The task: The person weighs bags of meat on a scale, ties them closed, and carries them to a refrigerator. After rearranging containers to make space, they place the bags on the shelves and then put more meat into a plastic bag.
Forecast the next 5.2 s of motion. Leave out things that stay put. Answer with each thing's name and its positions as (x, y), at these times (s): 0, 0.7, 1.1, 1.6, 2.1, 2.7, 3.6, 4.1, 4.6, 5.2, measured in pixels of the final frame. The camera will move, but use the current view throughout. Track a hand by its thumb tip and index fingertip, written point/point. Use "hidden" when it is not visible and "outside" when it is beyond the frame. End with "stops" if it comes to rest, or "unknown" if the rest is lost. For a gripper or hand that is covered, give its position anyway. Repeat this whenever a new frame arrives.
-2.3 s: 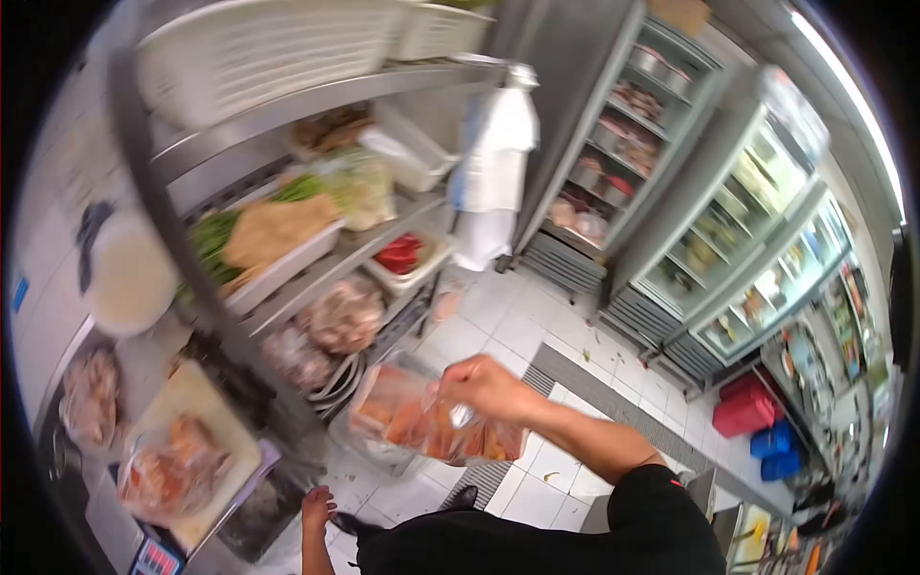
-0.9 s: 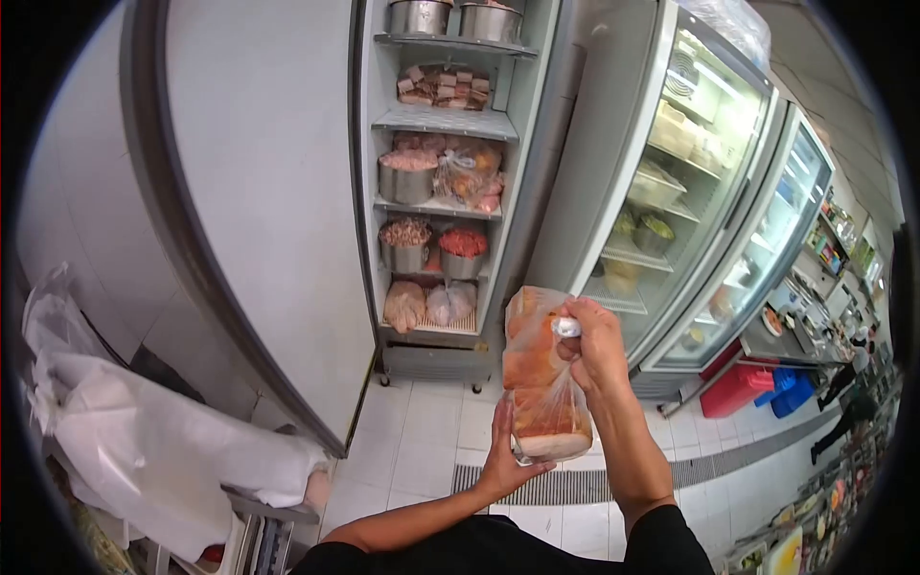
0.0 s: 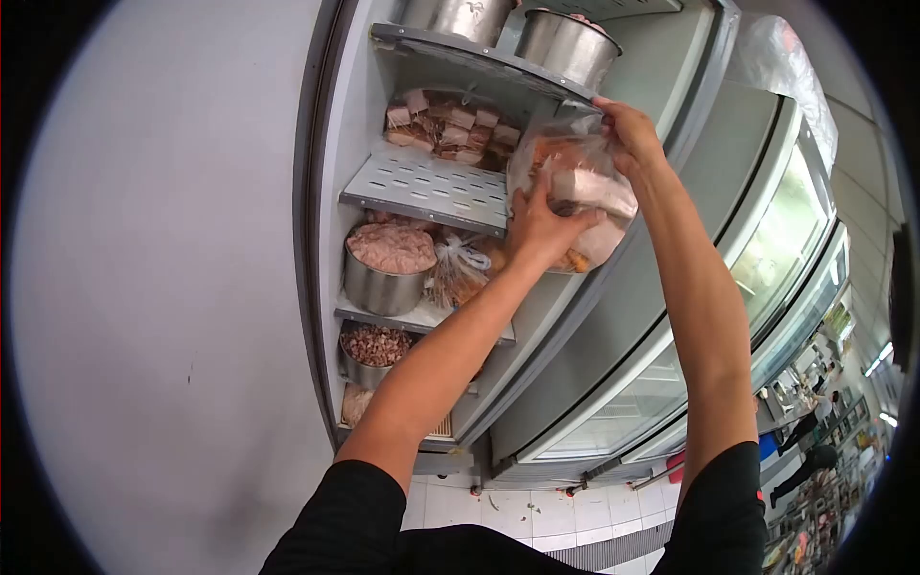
clear bag of pork belly slabs: (572, 194) (540, 178) (543, 180) (535, 174) (540, 160) (559, 181) (556, 193) stops
left hand: (597, 218)/(533, 171) (503, 145)/(509, 141) (506, 144)/(518, 123) (498, 155)/(511, 130) (506, 148)/(513, 127) (545, 129)/(559, 151) outside outside unknown
right hand: (597, 98)/(593, 101) (543, 146)/(549, 146) (544, 151)/(553, 149) (543, 149)/(554, 150) (521, 174)/(532, 158) (553, 220)/(577, 186) (431, 549)/(428, 545) outside outside unknown

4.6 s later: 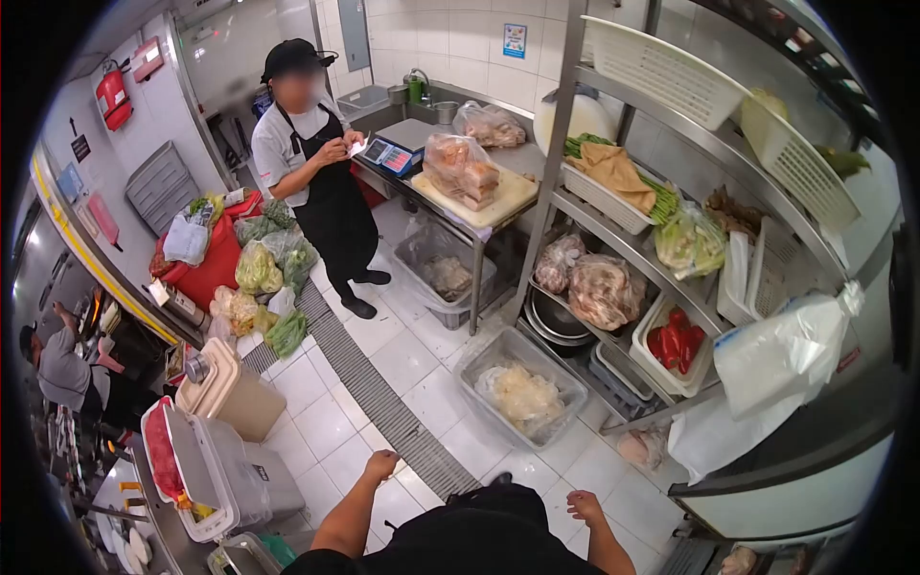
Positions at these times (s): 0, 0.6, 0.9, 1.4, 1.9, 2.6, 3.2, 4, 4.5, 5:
clear bag of pork belly slabs: (460, 170) (460, 170) (455, 168) (466, 176) (461, 172) (507, 452) outside hidden hidden hidden
left hand: (398, 456)/(396, 461) (362, 425)/(362, 432) (372, 382)/(373, 390) (447, 145)/(430, 138) (432, 143)/(427, 137) (477, 359)/(492, 347) (584, 559)/(629, 544) unknown
right hand: (569, 499)/(567, 497) (487, 232)/(493, 235) (454, 137)/(462, 132) (455, 135)/(461, 140) (450, 130)/(454, 138) (525, 418)/(521, 430) outside unknown

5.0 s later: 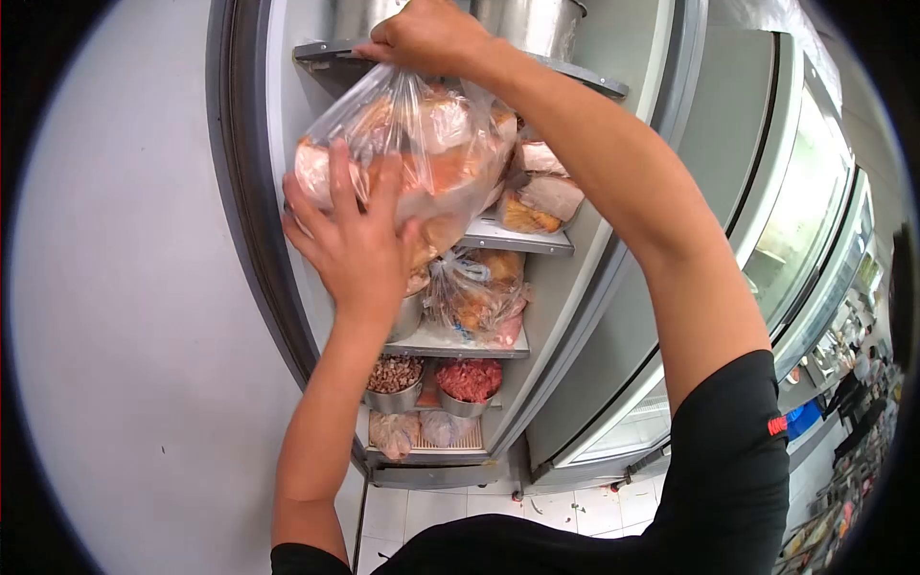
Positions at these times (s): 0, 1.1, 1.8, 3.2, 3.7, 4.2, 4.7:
knotted bag of orange-brown meat: (474, 295) (474, 295) (474, 295) (479, 295) (487, 324) (407, 158) (412, 243)
left hand: (409, 224)/(395, 157) (420, 206)/(435, 160) (393, 145)/(382, 104) (431, 323)/(426, 311) (488, 385)/(421, 359) (376, 163)/(341, 136) (352, 259)/(340, 235)
right hand: (362, 55)/(392, 49) (409, 91)/(416, 90) (416, 118)/(416, 91) (455, 273)/(462, 262) (481, 351)/(472, 338) (422, 115)/(431, 92) (475, 254)/(483, 235)

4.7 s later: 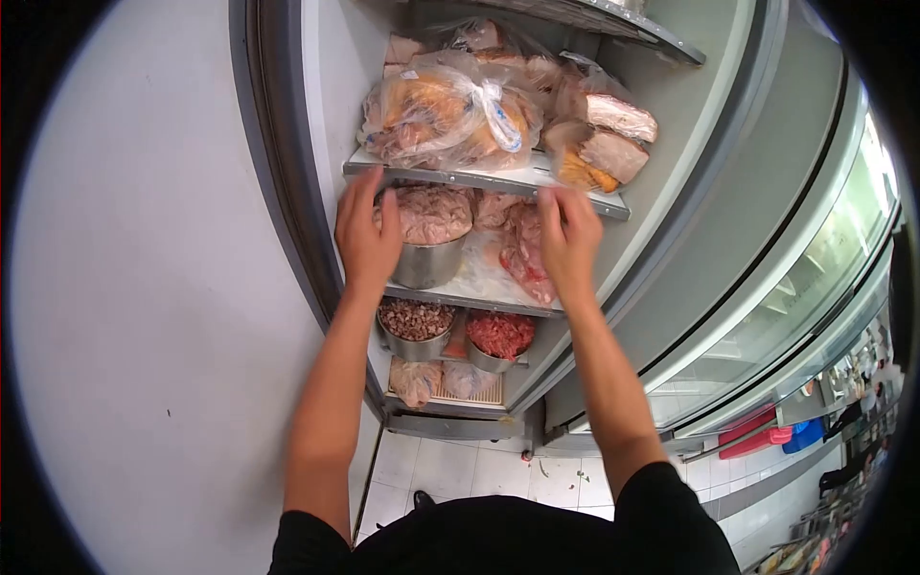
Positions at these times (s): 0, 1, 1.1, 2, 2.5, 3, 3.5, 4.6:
slim bag of raw red meat: (529, 276) (529, 276) (529, 276) (526, 264) (496, 247) (469, 398) (466, 433) (436, 444)
bag of raw pink meat: (529, 233) (532, 234) (532, 232) (563, 254) (563, 254) (530, 273) stops
left hand: (392, 199)/(380, 173) (390, 553)/(390, 554) (392, 550)/(392, 550) (569, 264)/(558, 234) (501, 252)/(501, 242) (474, 427)/(460, 402) (482, 466)/(460, 446) (430, 455)/(427, 438)
right hand: (529, 205)/(538, 186) (534, 245)/(543, 221) (529, 251)/(542, 225) (571, 410)/(565, 404) (567, 373)/(564, 366) (518, 266)/(519, 265) (543, 252)/(520, 239) (526, 260)/(535, 251)

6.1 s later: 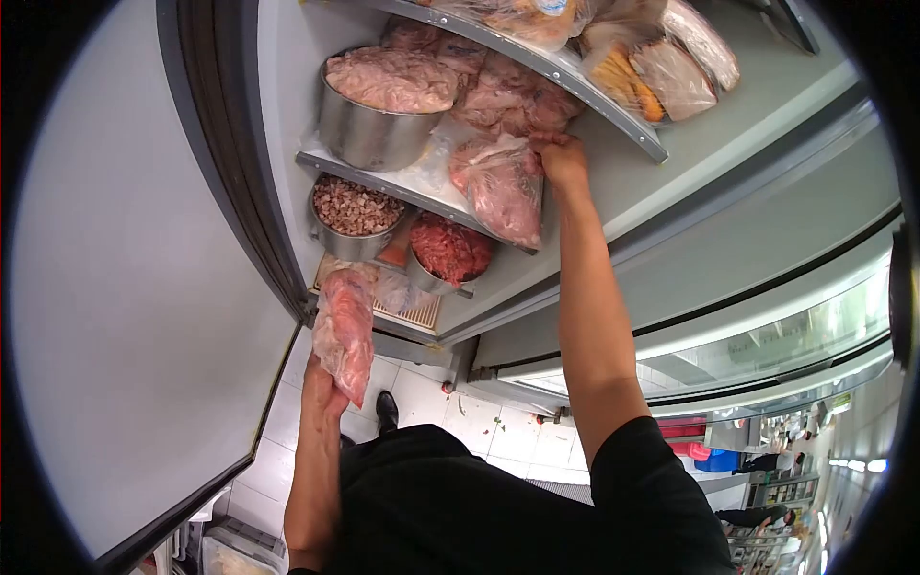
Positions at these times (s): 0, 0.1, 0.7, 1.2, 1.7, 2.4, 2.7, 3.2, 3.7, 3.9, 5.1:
slim bag of raw red meat: (345, 331) (347, 331) (347, 329) (350, 328) (323, 330) (455, 160) stops
clear plastic bag with blue print: hidden hidden hidden hidden hidden hidden hidden hidden hidden outside (339, 391)
left hand: (340, 337)/(343, 318) (342, 338)/(344, 319) (336, 332)/(343, 316) (342, 335)/(346, 315) (317, 356)/(311, 315) (324, 390)/(326, 395) outside unknown
right hand: (530, 146)/(525, 139) (535, 142)/(529, 136) (480, 168)/(510, 158) (479, 169)/(514, 139) (427, 291)/(422, 275) (447, 391)/(452, 392) (421, 392)/(418, 391) (257, 517)/(256, 510) outside (191, 571)/(188, 566) (411, 360)/(409, 359)

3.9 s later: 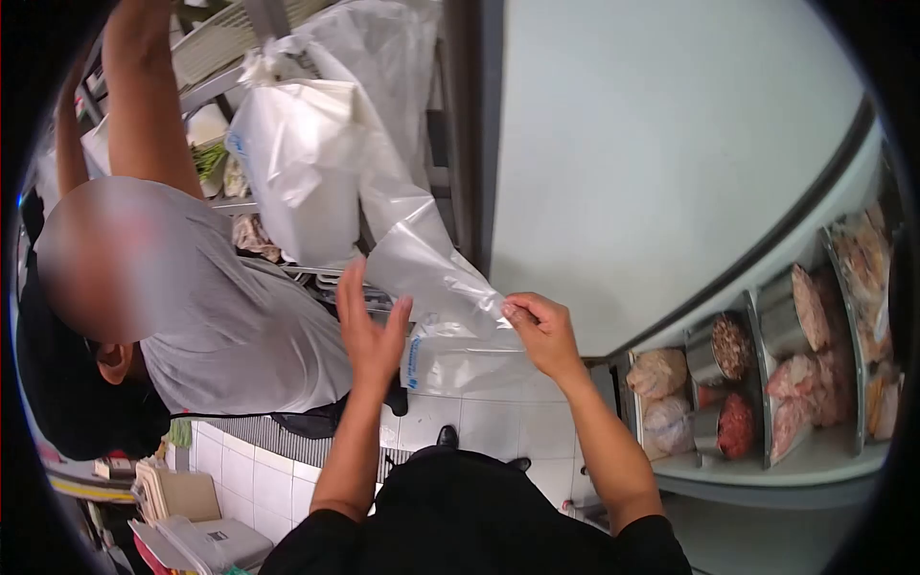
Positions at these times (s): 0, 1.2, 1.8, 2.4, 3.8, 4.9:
bag of raw pink meat: (789, 427) (789, 427) (789, 427) (789, 427) (825, 419) (765, 432)
clear plastic bag with blue print: (438, 295) (658, 400) (650, 376) (685, 406) (766, 413) (784, 421)
left hand: (399, 292)/(372, 273) (671, 318)/(668, 329) (687, 368)/(695, 365) (664, 376)/(679, 379) (785, 363)/(795, 360) (841, 353)/(847, 363)
right hand: (508, 308)/(505, 304) (667, 444)/(664, 443) (682, 396)/(681, 393) (684, 422)/(690, 392) (836, 429)/(841, 419) (783, 423)/(795, 423)

